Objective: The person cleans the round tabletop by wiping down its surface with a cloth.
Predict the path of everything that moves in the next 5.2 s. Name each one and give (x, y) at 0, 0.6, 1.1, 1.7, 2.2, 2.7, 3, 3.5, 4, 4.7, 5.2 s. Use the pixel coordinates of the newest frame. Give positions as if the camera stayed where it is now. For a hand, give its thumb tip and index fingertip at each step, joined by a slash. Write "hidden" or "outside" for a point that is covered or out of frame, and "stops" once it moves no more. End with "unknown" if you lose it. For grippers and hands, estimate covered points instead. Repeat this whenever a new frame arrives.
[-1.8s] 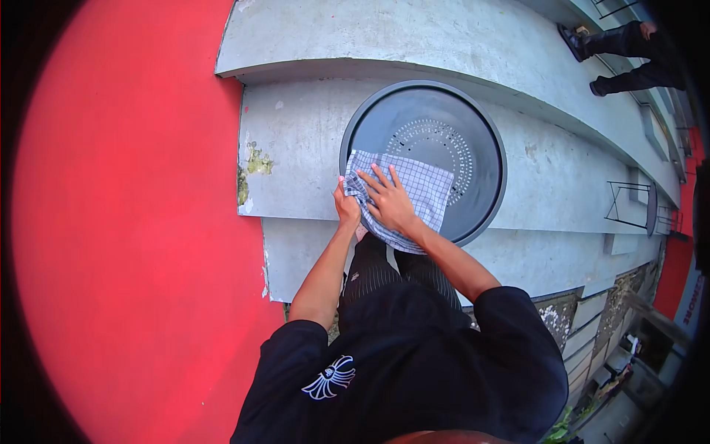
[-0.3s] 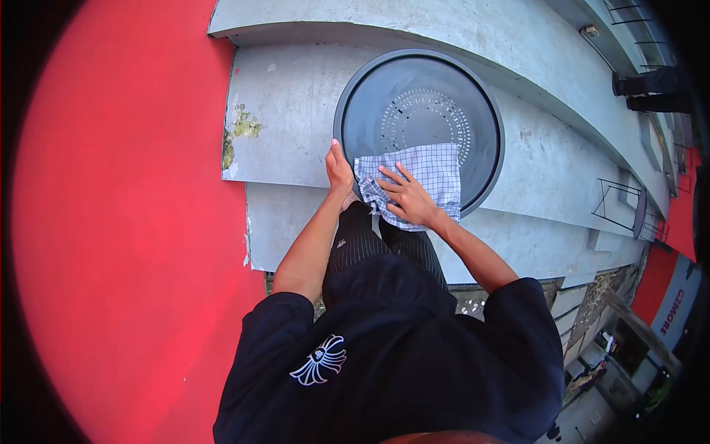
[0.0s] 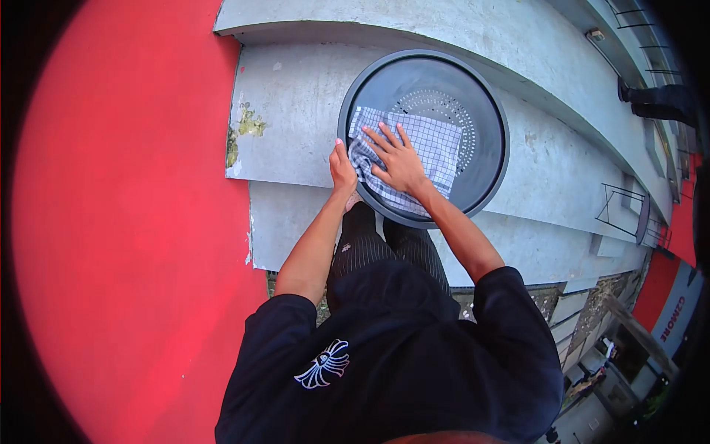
blue and white checkered cloth: (406, 157) (415, 176) (418, 175) (419, 175) (398, 136) (401, 149) (413, 125) (414, 122) (416, 120) (447, 125) (460, 144)
right hand: (372, 167)/(364, 139) (372, 176)/(368, 149) (367, 183)/(361, 159) (375, 193)/(364, 172) (369, 99)/(368, 79) (358, 126)/(353, 103) (412, 76)/(424, 57) (412, 77)/(423, 61) (410, 76)/(424, 56) (428, 82)/(456, 69) (454, 106)/(481, 97)

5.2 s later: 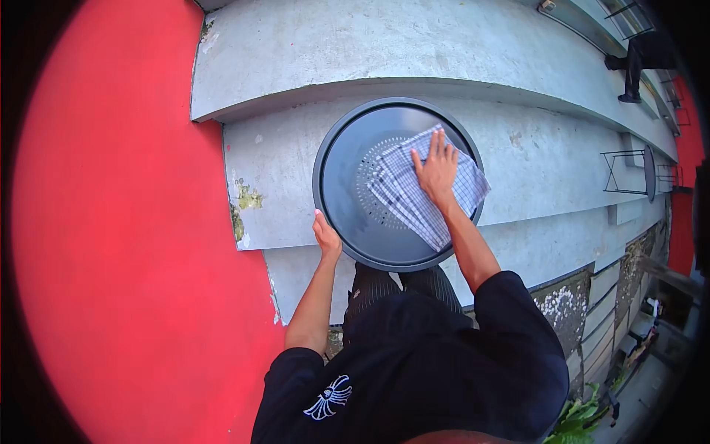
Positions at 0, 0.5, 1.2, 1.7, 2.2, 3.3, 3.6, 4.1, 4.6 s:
blue and white checkered cloth: (429, 185) (432, 212) (391, 200) (432, 235) (378, 216) (379, 198) (377, 211) (428, 220) (437, 205)
right hand: (414, 151)/(438, 132) (430, 177)/(455, 160) (356, 184)/(363, 151) (427, 221)/(454, 203) (342, 208)/(352, 176) (337, 178)/(348, 146) (334, 210)/(337, 174) (430, 203)/(457, 185) (439, 187)/(468, 172)

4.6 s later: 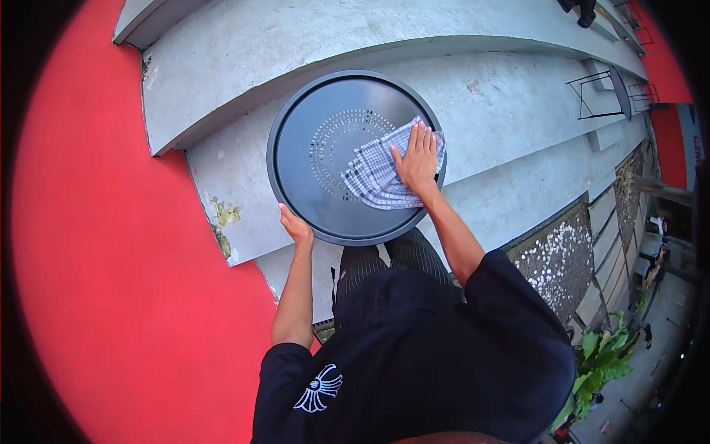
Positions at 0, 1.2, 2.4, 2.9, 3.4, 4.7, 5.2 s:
blue and white checkered cloth: (395, 166) (408, 175) (368, 135) (387, 176) (374, 199) (357, 204) (355, 204)
right hand: (392, 148)/(418, 125) (411, 166)/(431, 139) (361, 113)/(381, 85) (382, 153)/(405, 125) (362, 211)/(340, 196) (340, 231)/(315, 221) (337, 234)/(315, 223)

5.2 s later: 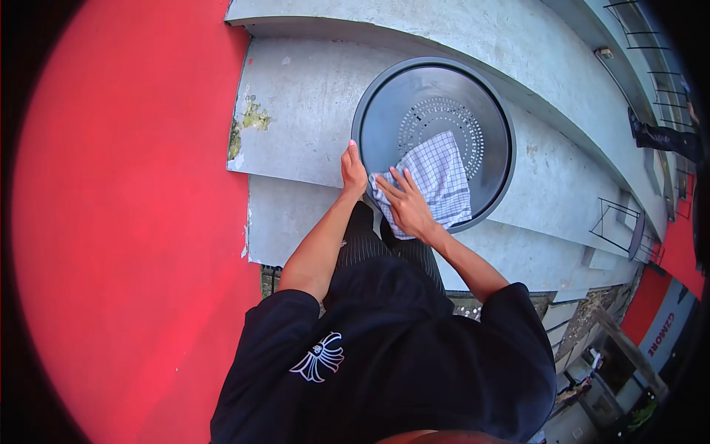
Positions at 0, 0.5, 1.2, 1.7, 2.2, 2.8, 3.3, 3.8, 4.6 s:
blue and white checkered cloth: (427, 188) (411, 166) (430, 188) (426, 184) (416, 175) stops
right hand: (392, 203)/(378, 181) (373, 156)/(366, 130) (390, 202)/(377, 175) (387, 200)/(376, 173) (379, 170)/(368, 138) (375, 155)/(368, 125) (373, 165)/(365, 133) (372, 170)/(367, 138) (371, 168)/(368, 144)

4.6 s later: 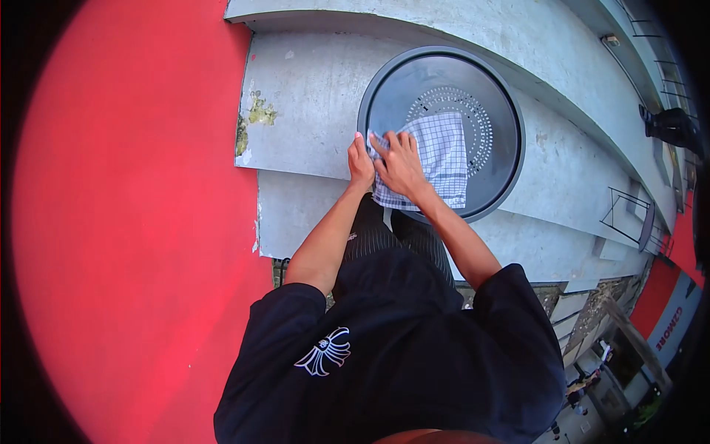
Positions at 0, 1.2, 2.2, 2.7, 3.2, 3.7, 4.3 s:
blue and white checkered cloth: (420, 162) (437, 180) (461, 188) (454, 187) (452, 185) (457, 188) (453, 184)
right hand: (378, 160)/(374, 136) (399, 188)/(383, 171) (442, 230)/(429, 207) (433, 221)/(421, 199) (424, 214)/(409, 192) (435, 209)/(425, 183) (429, 195)/(416, 168)

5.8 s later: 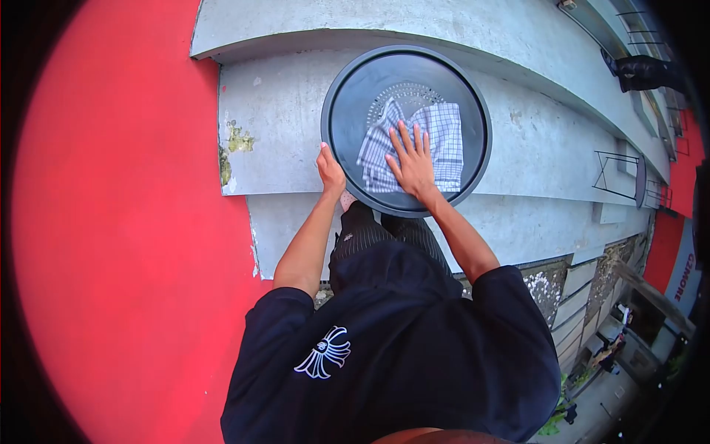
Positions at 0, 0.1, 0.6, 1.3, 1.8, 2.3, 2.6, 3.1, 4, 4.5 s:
blue and white checkered cloth: (413, 150) (420, 160) (404, 129) (427, 137) (416, 155) (432, 146) (423, 171) (438, 150) stops
left hand: (320, 144)/(336, 154) (318, 142)/(335, 152) (322, 144)/(336, 147) (320, 143)/(335, 151) (321, 142)/(335, 149) (320, 139)/(335, 149) (323, 140)/(335, 146) (324, 148)/(316, 145) (378, 436)/(509, 421) (347, 435)/(496, 411)
right hand: (391, 152)/(397, 126) (397, 170)/(400, 144) (364, 129)/(380, 101) (392, 126)/(424, 103) (390, 125)/(411, 99) (407, 116)/(430, 94) (384, 159)/(404, 129) (425, 116)/(455, 105) stops

